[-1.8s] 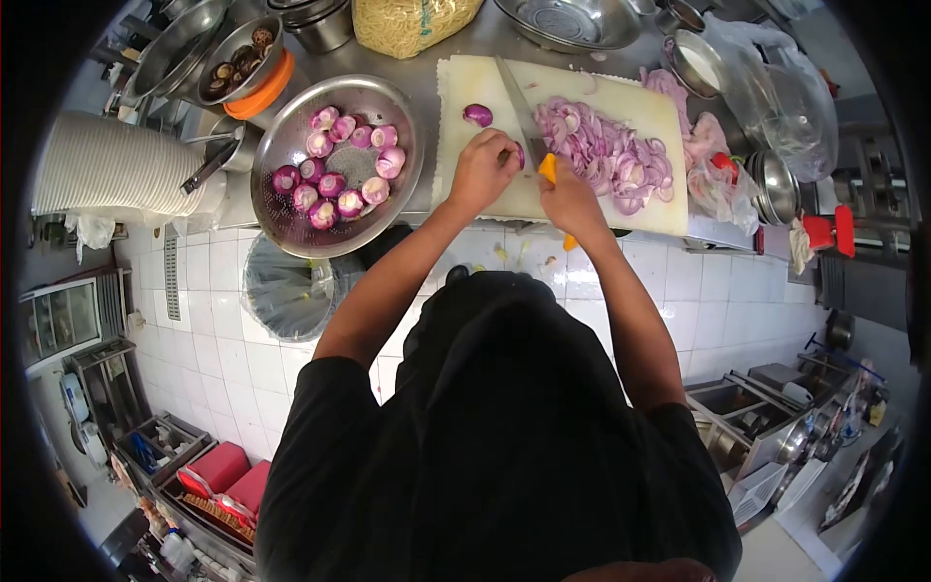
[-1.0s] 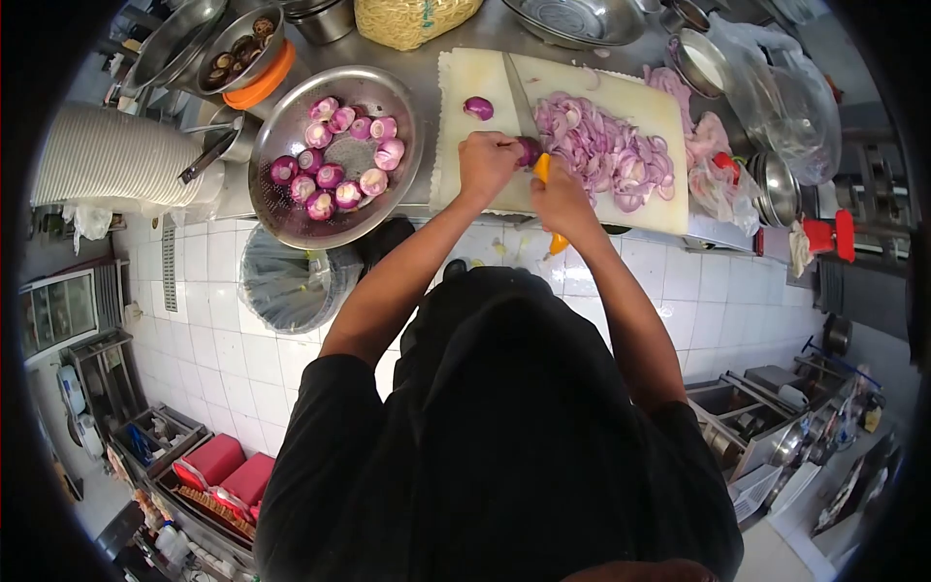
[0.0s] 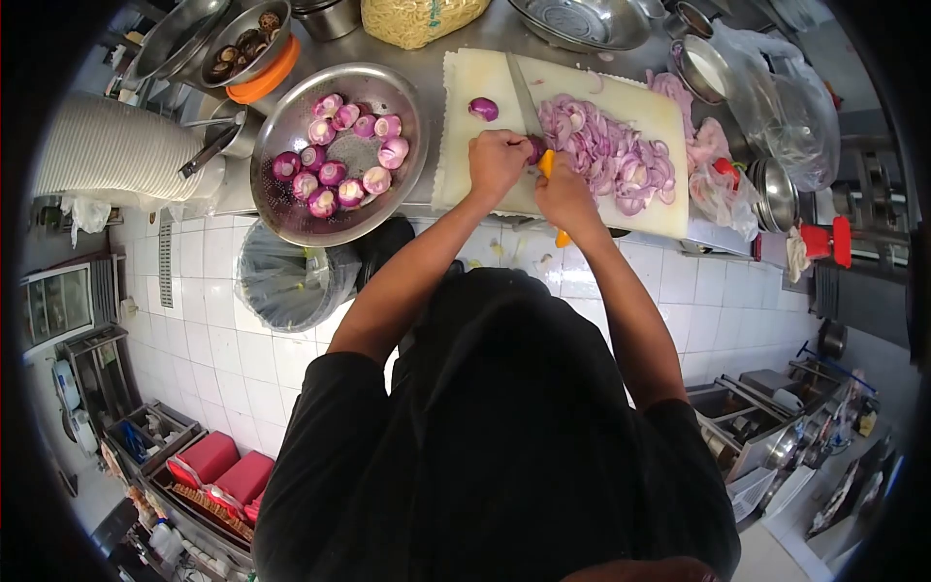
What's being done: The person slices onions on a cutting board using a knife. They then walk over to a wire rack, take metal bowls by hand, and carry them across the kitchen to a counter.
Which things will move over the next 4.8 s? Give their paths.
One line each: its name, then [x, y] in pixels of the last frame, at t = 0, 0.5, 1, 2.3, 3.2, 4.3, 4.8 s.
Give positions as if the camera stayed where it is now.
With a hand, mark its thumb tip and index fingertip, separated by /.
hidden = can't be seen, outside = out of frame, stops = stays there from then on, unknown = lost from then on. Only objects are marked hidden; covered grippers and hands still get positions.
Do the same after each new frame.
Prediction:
dark purple onion half: [484, 108] [484, 108] [484, 108] [484, 108] [484, 108] [518, 149] [517, 149]

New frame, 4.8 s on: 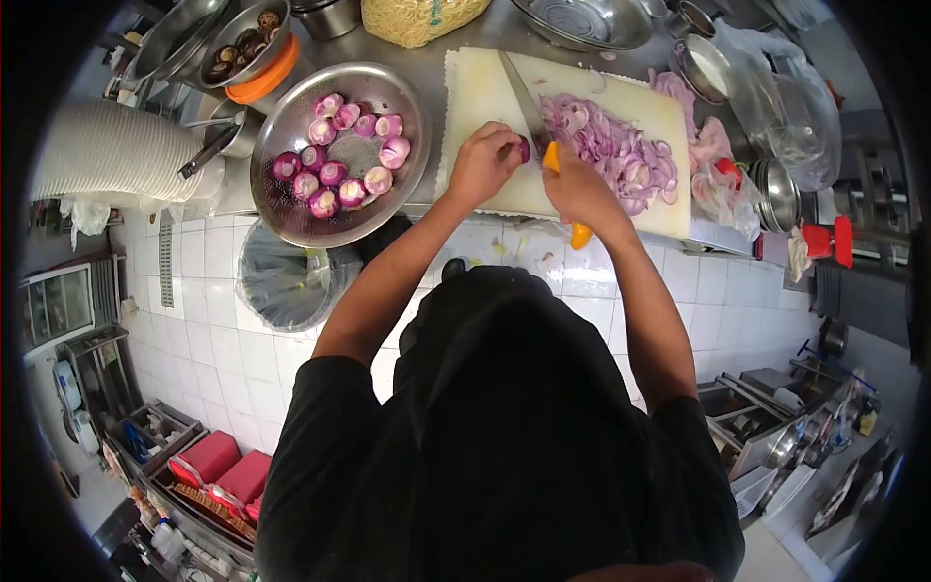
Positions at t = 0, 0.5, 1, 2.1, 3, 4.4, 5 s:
chef's knife with orange handle: [544, 141] [537, 143] [531, 142] [542, 156] [540, 152] [536, 160] [541, 143]
right hand: [544, 176]/[554, 164] [542, 172]/[553, 162] [534, 180]/[543, 169] [547, 190]/[556, 178] [543, 193]/[552, 179] [545, 197]/[550, 186] [547, 171]/[553, 157]

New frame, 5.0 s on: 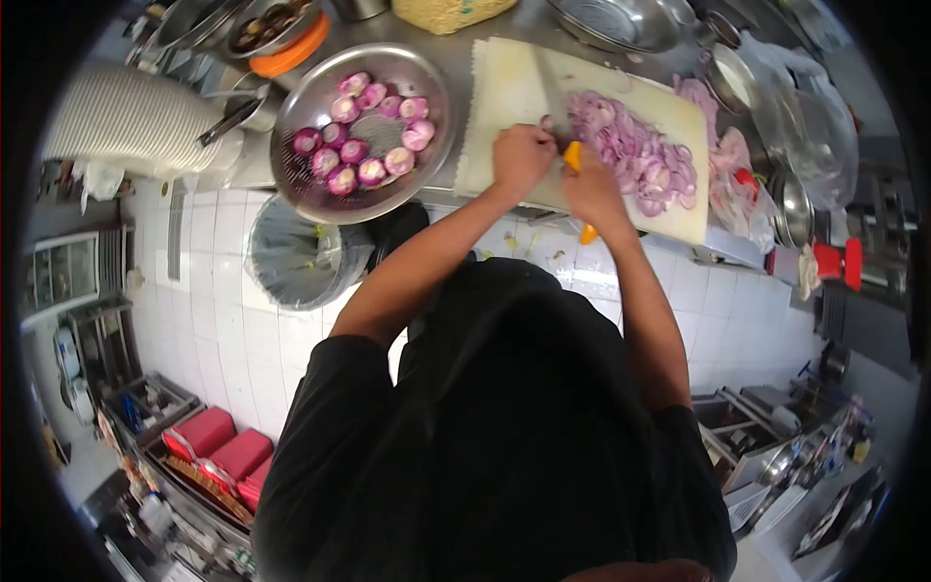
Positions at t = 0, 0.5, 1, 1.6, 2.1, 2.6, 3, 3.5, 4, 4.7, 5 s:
chef's knife with orange handle: [566, 137] [554, 163] [576, 156] [574, 157] [565, 149] [549, 144] [555, 141] [599, 150] [568, 168] [560, 139] [558, 140]
small peeled red onion: [415, 108] [415, 108] [464, 107] [535, 111] [535, 143] [541, 143] [548, 142] [555, 140] [514, 156] [551, 146] [550, 147]
pale purple onion half: hidden hidden hidden hidden hidden hidden [519, 121] [500, 103] stops
left hand: [548, 142]/[547, 138] [407, 125]/[392, 107] [424, 110]/[416, 103] [530, 144]/[532, 119] [529, 155]/[527, 137] [534, 151]/[529, 140] [523, 129]/[522, 111] [555, 145]/[556, 129] [514, 168]/[517, 150] [542, 147]/[544, 140] [544, 145]/[544, 140]
right hand: [570, 165]/[576, 152] [555, 196]/[564, 182] [574, 195]/[583, 182] [574, 190]/[578, 185] [569, 182]/[581, 175] [550, 182]/[562, 171] [558, 171]/[564, 170] [596, 181]/[598, 183] [569, 198]/[579, 192] [559, 170]/[570, 161] [557, 167]/[569, 160]

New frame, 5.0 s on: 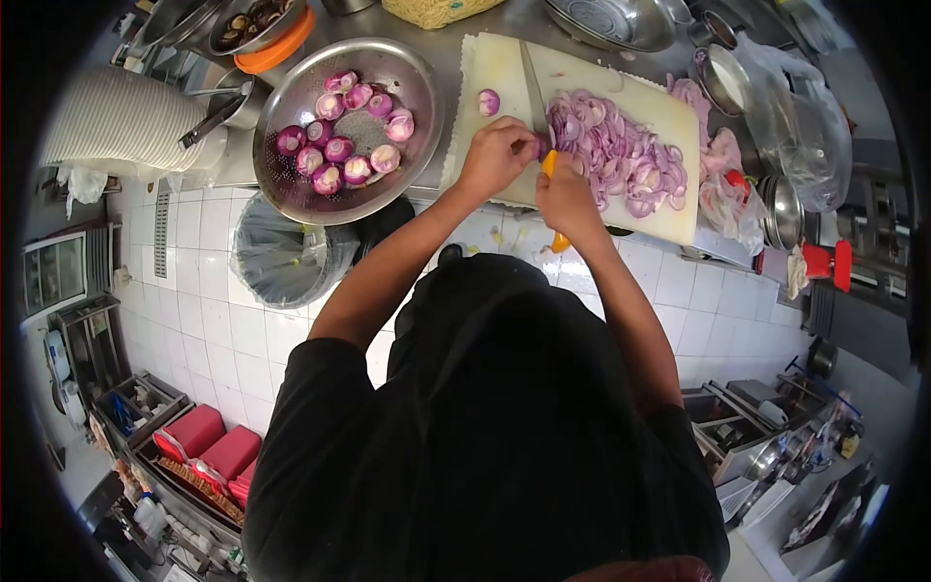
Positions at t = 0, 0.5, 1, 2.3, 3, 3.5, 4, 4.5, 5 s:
left hand: [532, 145]/[533, 139] [530, 144]/[531, 139] [538, 140]/[543, 135] [536, 142]/[536, 144] [535, 143]/[532, 147] [533, 143]/[533, 147] [532, 145]/[533, 149] [533, 146]/[533, 150] [507, 108]/[505, 95]
right hand: [545, 167]/[558, 160] [549, 171]/[561, 162] [559, 173]/[571, 162] [548, 180]/[555, 170] [548, 184]/[558, 175] [554, 192]/[561, 183] [556, 190]/[562, 180] [542, 187]/[551, 178] [545, 174]/[557, 160]

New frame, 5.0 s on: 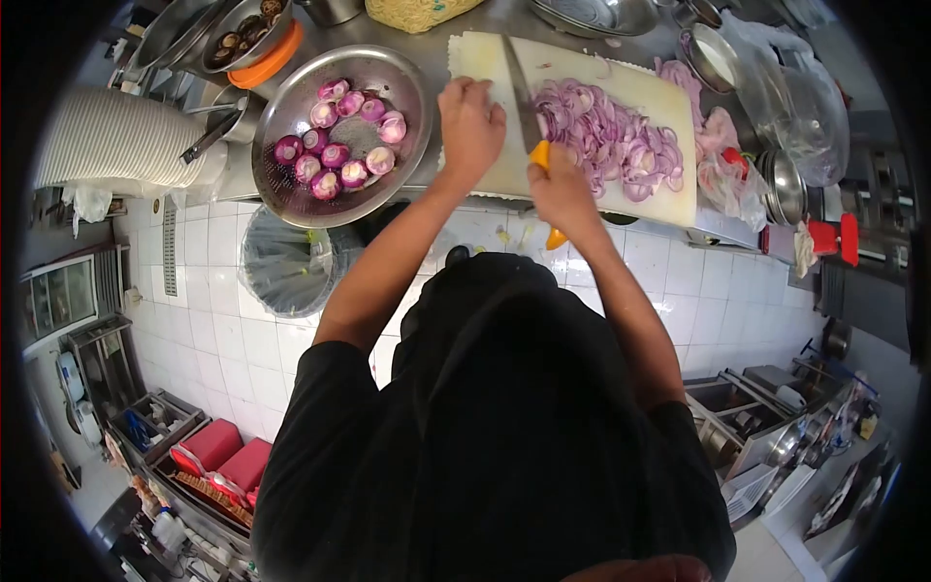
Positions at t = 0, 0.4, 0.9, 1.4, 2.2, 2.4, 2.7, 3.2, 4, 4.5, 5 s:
pale purple onion half: [477, 96] [517, 131] [520, 133] [520, 131] [514, 132] [519, 131] [516, 130] [516, 138] stops
left hand: [494, 102]/[491, 90] [518, 135]/[519, 122] [516, 134]/[515, 126] [513, 130]/[513, 124] [511, 131]/[511, 126] [511, 132]/[512, 126] [517, 126]/[521, 121] [516, 134]/[515, 133] stops

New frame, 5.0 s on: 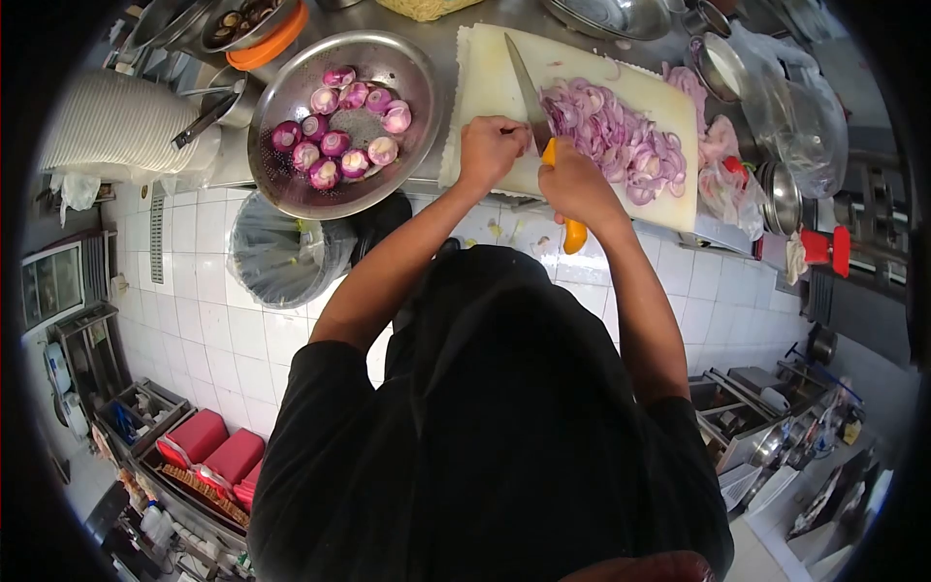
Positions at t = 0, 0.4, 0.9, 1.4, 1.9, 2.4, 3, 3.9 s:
chef's knife with orange handle: [543, 135] [539, 137] [589, 116] [612, 141] [646, 142] [652, 163] [493, 119] [533, 130]
left hand: [522, 132]/[524, 136] [521, 131]/[523, 134] [551, 125]/[545, 114] [622, 128]/[623, 120] [608, 119]/[607, 107] [612, 101]/[609, 92] [602, 178]/[603, 150] [617, 293]/[625, 281]
right hand: [549, 170]/[555, 161] [542, 172]/[550, 164] [590, 171]/[606, 153] [598, 195]/[617, 181] [621, 201]/[640, 191] [621, 226]/[638, 218] [498, 179]/[513, 156] [624, 275]/[629, 267]

